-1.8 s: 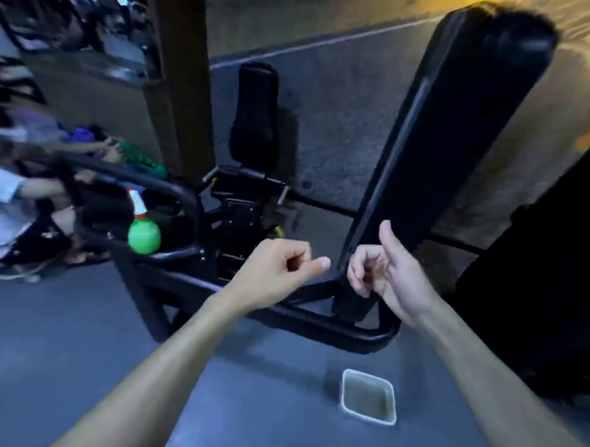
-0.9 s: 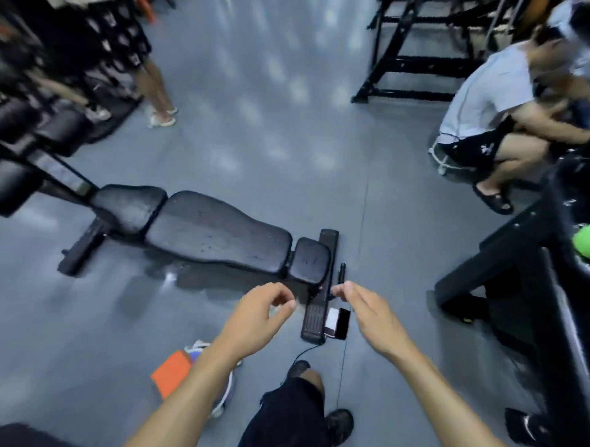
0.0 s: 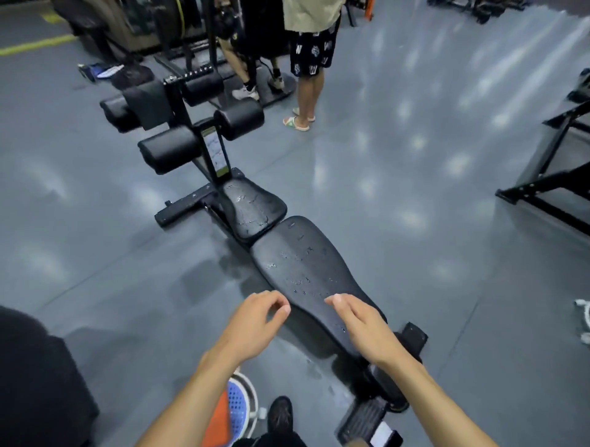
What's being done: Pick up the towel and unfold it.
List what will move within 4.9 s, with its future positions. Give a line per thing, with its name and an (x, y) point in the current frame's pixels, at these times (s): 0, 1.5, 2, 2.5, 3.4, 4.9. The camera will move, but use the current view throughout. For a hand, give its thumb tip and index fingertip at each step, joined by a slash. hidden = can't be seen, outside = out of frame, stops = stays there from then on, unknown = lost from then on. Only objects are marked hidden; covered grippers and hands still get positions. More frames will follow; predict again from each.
dark gray towel with yellow trim: (148, 103) (148, 103) (149, 96) (155, 80) (246, 214) (230, 241)
left hand: (286, 307)/(286, 313) (139, 114)/(137, 114) (136, 93)/(133, 104) (151, 74)/(141, 82) (234, 200)/(237, 200) (209, 237)/(208, 236)
right hand: (337, 296)/(331, 311) (166, 114)/(164, 115) (172, 116)/(170, 116) (200, 119)/(197, 116) (260, 211)/(267, 203) (233, 245)/(236, 233)

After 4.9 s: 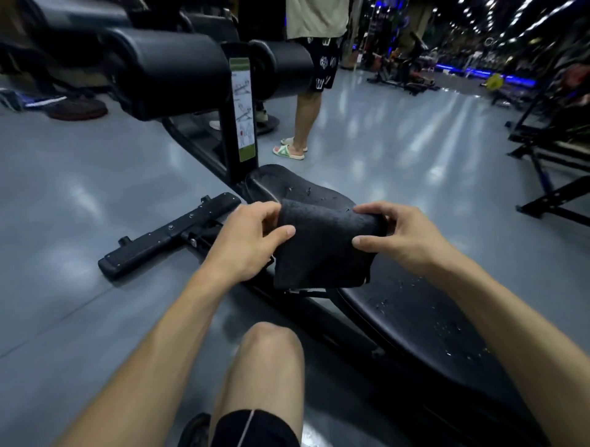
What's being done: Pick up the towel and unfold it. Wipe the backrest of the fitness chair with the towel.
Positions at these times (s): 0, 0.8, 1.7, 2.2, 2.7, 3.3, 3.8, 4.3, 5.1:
dark gray towel with yellow trim: (323, 245) (362, 290) (324, 244) (338, 255) (391, 252) (314, 241) (311, 229) (291, 229) (260, 187)
left hand: (293, 226)/(285, 228) (366, 239)/(362, 238) (308, 218)/(312, 216) (321, 221)/(323, 219) (295, 224)/(300, 227) (261, 216)/(262, 210) (252, 201)/(258, 203) (246, 196)/(255, 201) (213, 179)/(232, 190)
right hand: (354, 245)/(352, 215) (385, 295)/(373, 271) (332, 224)/(317, 232) (351, 232)/(332, 239) (407, 228)/(383, 233) (287, 260)/(300, 228) (286, 249)/(296, 217) (267, 250)/(267, 217) (238, 206)/(237, 187)

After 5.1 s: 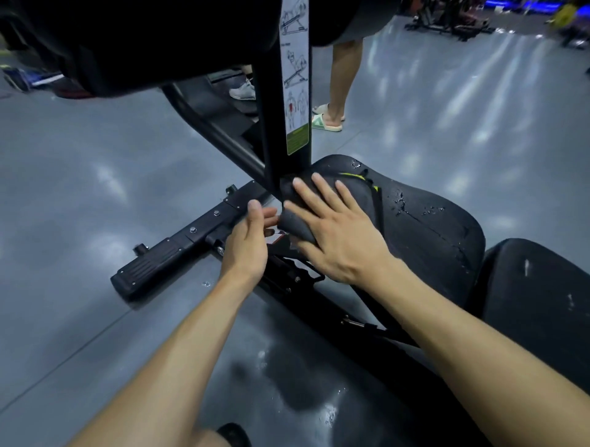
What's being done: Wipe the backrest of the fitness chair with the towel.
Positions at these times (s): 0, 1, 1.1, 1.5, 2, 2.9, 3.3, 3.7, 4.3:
dark gray towel with yellow trim: (334, 207) (371, 239) (376, 249) (349, 189) (442, 188) (352, 149) (416, 187) (426, 186) (434, 245)
left hand: (251, 196)/(283, 210) (283, 198)/(310, 212) (277, 194)/(310, 213) (268, 177)/(300, 182) (290, 159)/(309, 171) (292, 163)/(307, 167) (316, 178)/(315, 170) (330, 189)/(324, 172) (346, 194)/(350, 176)
right hand: (294, 239)/(288, 203) (337, 273)/(332, 231) (339, 285)/(333, 240) (314, 206)/(315, 169) (438, 189)/(440, 208) (337, 147)/(339, 157) (393, 197)/(395, 183) (400, 185)/(399, 182) (407, 273)/(405, 229)

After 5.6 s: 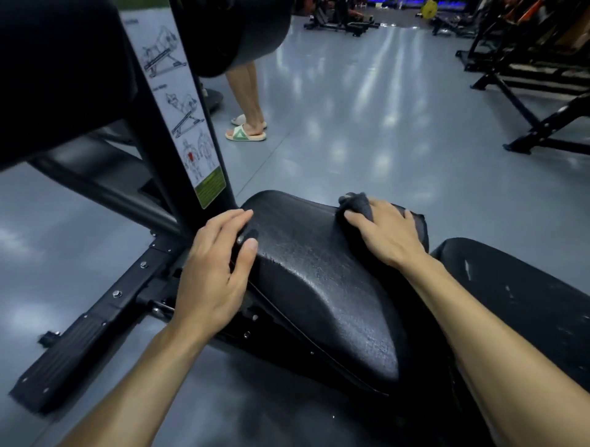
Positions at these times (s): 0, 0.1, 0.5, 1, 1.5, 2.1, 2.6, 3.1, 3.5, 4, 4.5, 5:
dark gray towel with yellow trim: (373, 214) (329, 202) (360, 201) (307, 242) (236, 185) (236, 217) (225, 237) (200, 225) (198, 233) (229, 243) (217, 243) (220, 246)
left hand: (250, 237)/(250, 211) (238, 237)/(239, 209) (229, 237)/(230, 209) (233, 291)/(243, 267) (177, 287)/(194, 271) (128, 285)/(150, 267) (103, 306)/(130, 285) (100, 314)/(129, 291) (121, 303)/(148, 284) (132, 284)/(159, 267) (96, 299)/(127, 279) (86, 305)/(118, 284)
right hand: (348, 211)/(347, 215) (301, 198)/(310, 215) (356, 200)/(359, 221) (284, 261)/(278, 225) (226, 188)/(250, 199) (192, 245)/(215, 246) (180, 295)/(210, 280) (186, 239)/(211, 245) (196, 234)/(229, 238) (194, 317)/(215, 291) (178, 311)/(201, 287) (182, 308)/(196, 288)

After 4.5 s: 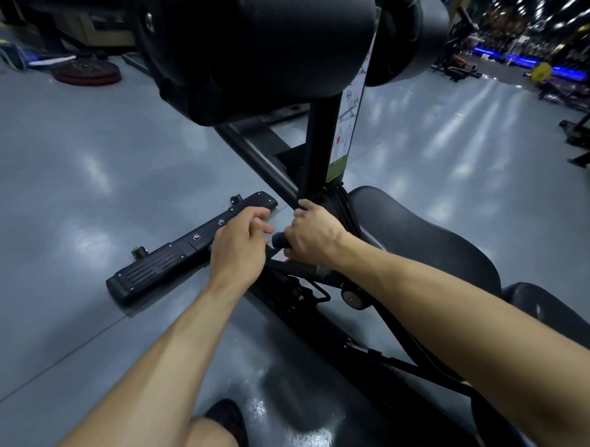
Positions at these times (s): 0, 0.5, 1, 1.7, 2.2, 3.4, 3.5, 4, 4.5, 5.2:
dark gray towel with yellow trim: (327, 212) (326, 216) (320, 217) (376, 181) (363, 205) (475, 345) (462, 330) (403, 274) (393, 261) (391, 222)
left hand: (251, 217)/(269, 212) (245, 218)/(263, 213) (263, 222)/(282, 217) (279, 208)/(297, 205) (272, 219)/(294, 214) (334, 235)/(344, 229) (327, 223)/(338, 220) (319, 215)/(331, 218) (320, 204)/(341, 218) (322, 189)/(342, 201)
right hand: (284, 253)/(301, 243) (284, 253)/(293, 243) (319, 223)/(312, 223) (334, 185)/(352, 194) (317, 226)/(321, 232) (426, 372)/(435, 313) (409, 359)/(421, 301) (360, 299)/(372, 248) (346, 282)/(360, 239) (358, 234)/(361, 199)

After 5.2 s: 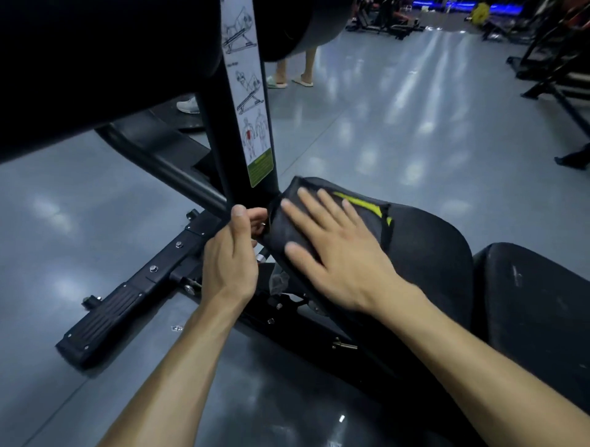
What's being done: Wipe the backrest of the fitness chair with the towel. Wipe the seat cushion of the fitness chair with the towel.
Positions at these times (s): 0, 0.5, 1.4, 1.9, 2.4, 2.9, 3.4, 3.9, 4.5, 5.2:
dark gray towel with yellow trim: (327, 221) (372, 197) (413, 212) (427, 328) (438, 230) (432, 217) (518, 308) outside outside outside
left hand: (230, 204)/(268, 208) (277, 205)/(289, 204) (288, 216)/(297, 210) (304, 230)/(298, 210) (374, 244)/(366, 218) (376, 245)/(367, 220) (440, 296)/(431, 266) (538, 354)/(527, 330) outside outside
right hand: (291, 245)/(289, 201) (364, 191)/(364, 184) (380, 205)/(390, 189) (386, 358)/(397, 291) (419, 237)/(433, 207) (419, 224)/(441, 207) (557, 296)/(518, 306) outside outside outside

